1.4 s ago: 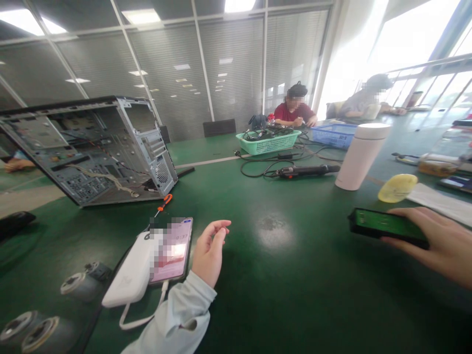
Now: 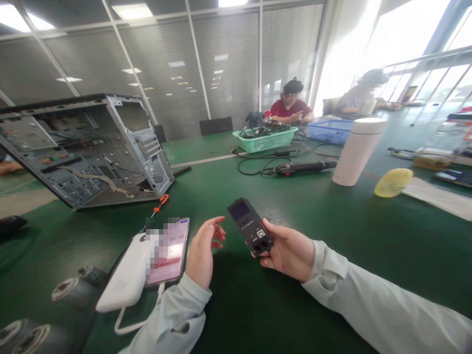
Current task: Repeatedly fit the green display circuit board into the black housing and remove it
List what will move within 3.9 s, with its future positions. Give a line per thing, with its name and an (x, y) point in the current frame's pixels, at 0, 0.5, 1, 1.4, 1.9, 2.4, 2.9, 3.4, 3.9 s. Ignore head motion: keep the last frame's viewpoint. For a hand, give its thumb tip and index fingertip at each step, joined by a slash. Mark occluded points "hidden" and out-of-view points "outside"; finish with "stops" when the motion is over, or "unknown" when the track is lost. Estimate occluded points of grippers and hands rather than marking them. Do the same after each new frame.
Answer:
green display circuit board: (245, 218) (249, 228) (257, 234) (254, 232) (241, 232) (232, 235) (227, 230) (225, 227) (235, 227)
black plastic housing: (251, 226) (251, 230) (259, 236) (261, 234) (266, 233) (269, 220) (264, 227) (338, 216) (420, 225)
left hand: (213, 224)/(223, 220) (230, 234)/(230, 219) (241, 243)/(240, 233) (240, 244)/(238, 225) (229, 237)/(232, 229) (225, 234)/(245, 239) (219, 235)/(239, 233) (221, 234)/(231, 231) (238, 236)/(233, 229)
right hand: (257, 221)/(250, 233) (260, 235)/(249, 214) (257, 245)/(254, 222) (257, 242)/(255, 223) (260, 246)/(256, 210) (268, 217)/(268, 211) (265, 221)/(245, 237) (343, 221)/(338, 204) (391, 231)/(390, 190)

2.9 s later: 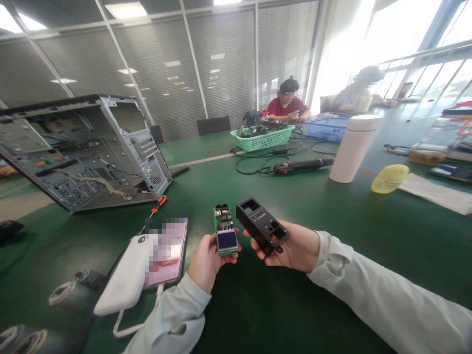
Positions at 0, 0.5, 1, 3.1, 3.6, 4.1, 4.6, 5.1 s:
green display circuit board: (225, 230) (223, 227) (233, 227) (418, 200) (407, 205) (393, 211) (239, 234) (242, 232)
black plastic housing: (262, 226) (335, 213) (415, 220) (423, 225) (409, 220) (394, 216) (241, 236) (250, 235)
left hand: (217, 235)/(237, 233) (219, 234)/(229, 230) (235, 236)/(231, 229) (234, 236)/(233, 226) (232, 236)/(233, 228) (230, 238)/(231, 229) (219, 227)/(225, 226) (213, 222)/(224, 228)
right hand: (262, 220)/(243, 236) (340, 218)/(335, 201) (386, 227)/(385, 187) (432, 208)/(421, 194) unknown

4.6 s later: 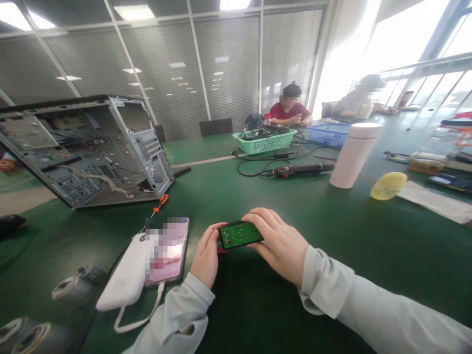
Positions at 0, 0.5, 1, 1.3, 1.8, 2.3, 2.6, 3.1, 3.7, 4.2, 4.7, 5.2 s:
green display circuit board: (240, 235) (242, 233) (244, 230) (246, 229) (249, 231) (242, 230) (239, 236) (219, 222) (219, 229) (216, 228) (219, 228) (225, 226)
black plastic housing: (242, 237) (251, 237) (249, 238) (252, 231) (257, 233) (261, 231) (265, 233) (258, 233) (267, 216) (257, 228) (359, 216) (414, 227)
left hand: (221, 227)/(226, 226) (216, 222)/(226, 228) (210, 221)/(219, 216) (234, 236)/(231, 223) (242, 243)/(234, 236) (235, 234)/(227, 228) (244, 246)/(238, 230) (214, 220)/(232, 228) (216, 231)/(238, 236) (215, 230)/(235, 234) (215, 230)/(234, 235) (221, 229)/(234, 230)
right hand: (251, 241)/(244, 222) (253, 222)/(254, 232) (250, 230)/(250, 230) (255, 238)/(252, 221) (254, 240)/(255, 215) (256, 237)/(254, 217) (254, 241)/(251, 221) (256, 241)/(253, 206) (271, 205)/(259, 220) (260, 216)/(247, 227) (361, 228)/(355, 204) (381, 230)/(378, 200)

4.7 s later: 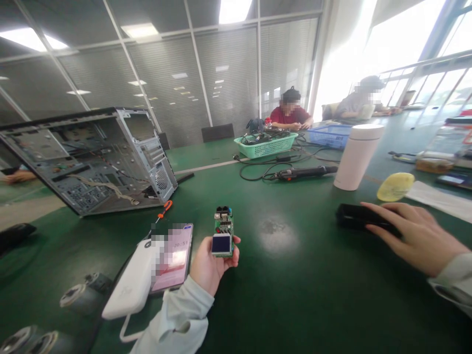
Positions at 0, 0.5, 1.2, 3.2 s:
green display circuit board: (223, 233) (229, 231) (252, 256) (426, 215)
black plastic housing: (367, 219) (424, 229) (431, 231) (431, 231)
left hand: (219, 235)/(238, 240) (225, 234)/(239, 235) (258, 267)/(254, 246) unknown
right hand: (369, 231)/(361, 206) (390, 233)/(385, 202) (257, 259)/(249, 238) unknown

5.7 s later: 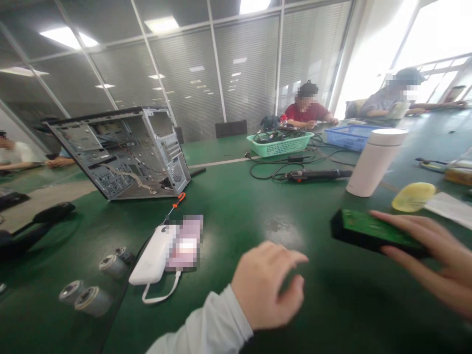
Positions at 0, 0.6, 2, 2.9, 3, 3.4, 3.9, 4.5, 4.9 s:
green display circuit board: hidden (254, 233) (255, 242) (262, 234) (262, 234) (261, 232) (257, 233) (236, 218) (236, 222)
black plastic housing: hidden (256, 239) (261, 245) (265, 236) (265, 236) (268, 235) (271, 234) (267, 238) (274, 221)
left hand: (304, 291)/(315, 272) (254, 244)/(247, 227) (245, 229)/(248, 239) (255, 242)/(247, 235) (255, 242)/(247, 235) (252, 235)/(247, 231) (257, 244)/(251, 223) (230, 217)/(240, 220) (230, 226)/(246, 227)

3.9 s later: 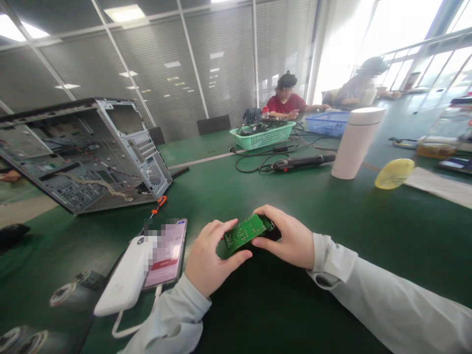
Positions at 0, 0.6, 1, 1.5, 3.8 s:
green display circuit board: (245, 233) (220, 218) (221, 223) (215, 221) (227, 220)
black plastic housing: (260, 232) (256, 236) (263, 216) (251, 221) hidden
left hand: (245, 246)/(237, 222) (213, 218)/(226, 220) (215, 229)/(233, 227) (210, 229)/(227, 224) (235, 232)/(223, 224)
right hand: (252, 238)/(253, 220) (256, 245)/(249, 214) (265, 204)/(259, 217) (254, 214)/(244, 226) (342, 227)/(337, 196)

